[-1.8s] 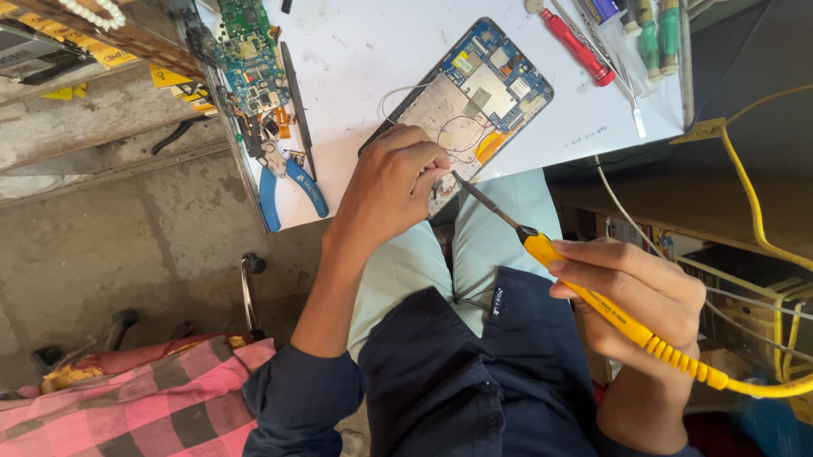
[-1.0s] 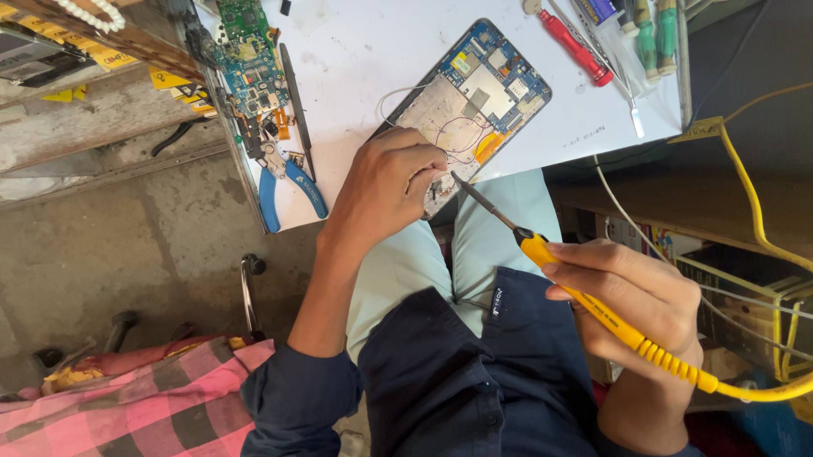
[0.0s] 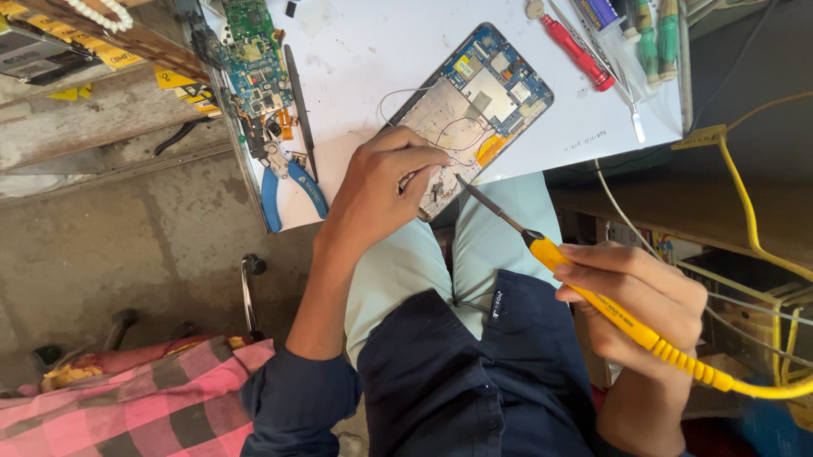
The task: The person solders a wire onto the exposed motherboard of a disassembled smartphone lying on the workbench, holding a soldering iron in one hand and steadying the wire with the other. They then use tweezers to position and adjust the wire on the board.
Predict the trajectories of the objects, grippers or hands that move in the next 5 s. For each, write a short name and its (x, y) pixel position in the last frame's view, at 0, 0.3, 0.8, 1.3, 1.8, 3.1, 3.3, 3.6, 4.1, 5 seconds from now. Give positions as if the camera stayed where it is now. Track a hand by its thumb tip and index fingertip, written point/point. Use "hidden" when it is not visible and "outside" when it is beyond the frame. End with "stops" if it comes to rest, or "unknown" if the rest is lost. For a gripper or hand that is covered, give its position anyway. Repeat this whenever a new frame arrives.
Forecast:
yellow soldering iron: (583, 284) (582, 284) (584, 279) (577, 274) (581, 273) (574, 271) (579, 270) (579, 270) (577, 273) (652, 238)
left hand: (431, 171)/(442, 155) (432, 165)/(440, 152) (430, 166)/(440, 153) (429, 164)/(442, 150) (429, 163)/(441, 146) (432, 157)/(443, 141) (431, 158)/(443, 141) (430, 156)/(442, 142) (425, 148)/(432, 133) (340, 157)/(351, 145)
right hand: (559, 276)/(568, 267) (558, 279)/(568, 267) (560, 276)/(569, 260) (551, 276)/(558, 261) (554, 274)/(564, 255) (548, 272)/(557, 254) (550, 272)/(562, 252) (550, 269)/(563, 251) (551, 274)/(561, 254) (665, 249)/(660, 237)

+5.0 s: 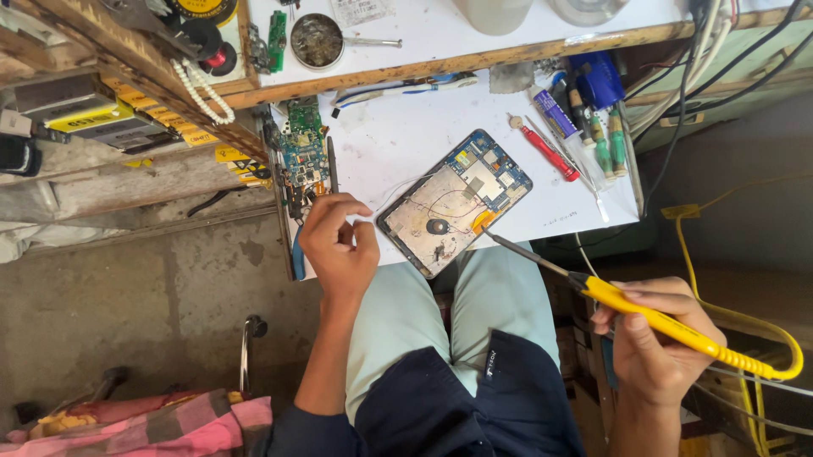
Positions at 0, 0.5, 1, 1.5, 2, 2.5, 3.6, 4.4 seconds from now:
yellow soldering iron: (622, 302) (683, 300) (700, 306) (686, 304) (679, 307) (645, 298) (633, 293) (632, 292)
metal tweezers: (551, 146) (551, 146) (551, 146) (566, 166) (466, 115) (385, 259) (394, 274) (397, 274)
red screwdriver: (549, 152) (549, 152) (549, 152) (527, 182) (531, 157) stops
left hand: (357, 222)/(368, 212) (452, 155)/(454, 137) (532, 144)/(538, 147) (530, 147)/(534, 155) (449, 153)/(426, 115) (393, 263)/(389, 248) (405, 278)/(398, 268) (407, 276)/(400, 270)
right hand: (634, 311)/(630, 302) (708, 329)/(711, 321) (717, 338)/(725, 331) (704, 334)/(710, 327) (705, 345)/(706, 332) (674, 331)/(671, 321) (655, 317)/(651, 308) (652, 315)/(650, 303)

